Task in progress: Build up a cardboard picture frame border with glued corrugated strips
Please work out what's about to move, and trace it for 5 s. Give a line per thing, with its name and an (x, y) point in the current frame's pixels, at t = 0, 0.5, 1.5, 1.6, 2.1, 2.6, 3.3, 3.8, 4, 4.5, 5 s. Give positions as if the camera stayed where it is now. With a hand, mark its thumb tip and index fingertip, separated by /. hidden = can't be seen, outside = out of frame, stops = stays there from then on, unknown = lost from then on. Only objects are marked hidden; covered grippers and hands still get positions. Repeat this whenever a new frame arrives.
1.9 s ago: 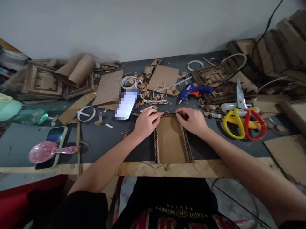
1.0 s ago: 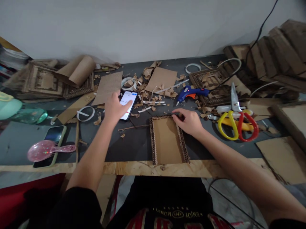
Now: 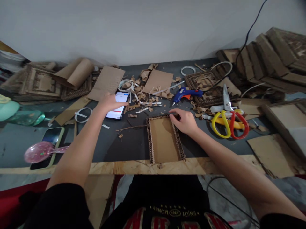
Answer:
short corrugated cardboard strip: (132, 116) (132, 116) (132, 116) (132, 116) hidden hidden (128, 100) (160, 117) (161, 120) (162, 115) (160, 114)
right hand: (171, 115)/(168, 113) (171, 116)/(169, 113) (173, 115)/(171, 112) (173, 115)/(171, 112) (173, 114)/(169, 112) (174, 113)/(172, 110) (174, 114)/(171, 112) (169, 118)/(166, 114) (166, 120)/(165, 121) (170, 115)/(168, 114) (169, 114)/(168, 114)

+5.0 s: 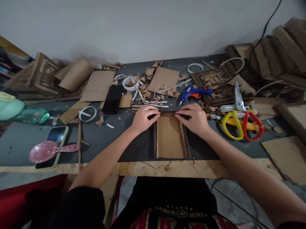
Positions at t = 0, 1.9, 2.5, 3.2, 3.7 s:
cardboard picture frame with corrugated border: (171, 135) (169, 136) (165, 134) stops
red and yellow scissors: (241, 114) (241, 114) (239, 112) (190, 117) (191, 115)
short corrugated cardboard strip: (167, 114) (187, 117) stops
left hand: (160, 114)/(160, 114) (155, 113)/(152, 113) (153, 118)/(149, 117) (158, 114)/(159, 112) (158, 113)/(161, 110)

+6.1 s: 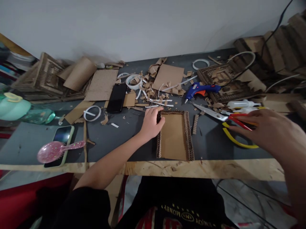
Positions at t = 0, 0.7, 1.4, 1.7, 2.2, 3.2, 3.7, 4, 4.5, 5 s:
cardboard picture frame with corrugated border: (174, 135) (176, 135) (178, 135) (178, 136) (178, 141) stops
large corrugated cardboard sheet: (102, 85) (102, 85) (102, 85) (102, 85) (102, 85) (102, 82) (85, 73) (128, 79) (175, 111) (176, 117)
left hand: (161, 116)/(163, 109) (167, 111)/(167, 112) (166, 111)/(166, 113) (167, 112)/(168, 113) (132, 100)/(129, 95) (116, 87)/(107, 81) (86, 69)/(81, 75) (106, 81)/(100, 78) (150, 105)/(148, 105) (114, 74)/(115, 73)

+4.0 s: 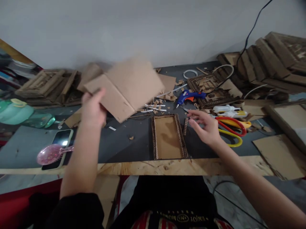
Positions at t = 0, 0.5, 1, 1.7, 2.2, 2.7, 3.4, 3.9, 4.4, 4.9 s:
large corrugated cardboard sheet: (125, 88) (165, 114) (167, 120) (164, 120) (165, 120) (164, 120) (164, 121) (168, 100) (157, 86) (157, 86)
small corrugated cardboard piece: hidden hidden hidden hidden (116, 71) (119, 74) (125, 75) (135, 96) (160, 119) (164, 111)
left hand: (107, 89)/(101, 86) (144, 110)/(143, 110) (114, 82)/(114, 82) unknown
right hand: (188, 120)/(186, 113) (196, 115)/(189, 120) (192, 128)/(199, 140) (189, 132)/(194, 142) (188, 133)/(191, 141) (188, 132)/(191, 140) (186, 131)/(188, 132) (185, 99)/(185, 100) (166, 127)/(167, 120) (171, 119)/(170, 117)

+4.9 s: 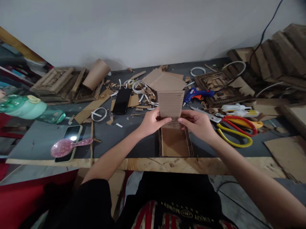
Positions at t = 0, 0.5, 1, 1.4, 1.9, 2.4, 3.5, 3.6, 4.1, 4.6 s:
red and yellow scissors: (220, 120) (221, 121) (200, 126) (190, 129) (189, 129) hidden (189, 131) stops
small corrugated cardboard piece: (171, 109) (153, 103) (151, 104) (148, 103) (151, 105) stops
left hand: (172, 118)/(168, 111) (161, 112)/(156, 108) (161, 114)/(158, 111) (160, 112)/(157, 110) (163, 115)/(160, 113) (164, 115)/(161, 114) (163, 115)/(160, 113) (163, 114)/(160, 112) (164, 115)/(161, 113) (164, 116)/(161, 114)
right hand: (179, 117)/(177, 115) (225, 131)/(229, 125) (194, 143)/(207, 136) (183, 146)/(197, 138) (182, 145)/(196, 138) unknown

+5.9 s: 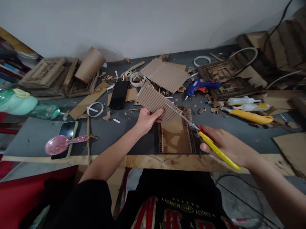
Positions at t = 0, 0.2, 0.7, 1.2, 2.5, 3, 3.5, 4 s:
red and yellow scissors: (199, 130) (199, 131) (198, 131) (200, 131) (198, 132) (198, 131) (194, 133) (191, 130)
small corrugated cardboard piece: (158, 103) (158, 104) (160, 102) (165, 110) (170, 116) (173, 121) (172, 121) (171, 125)
left hand: (164, 109)/(161, 110) (165, 111)/(162, 111) (160, 106)/(159, 109) (164, 112)/(160, 108) (164, 111)/(162, 109) (164, 112)/(163, 113) (164, 112)/(163, 113) (167, 117)/(166, 118)
right hand: (194, 142)/(203, 142) (192, 141)/(203, 142) (190, 136)/(201, 143) (192, 138)/(202, 141) (189, 135)/(203, 143) (188, 138)/(200, 140) (185, 138)/(198, 144) (183, 134)/(196, 138)

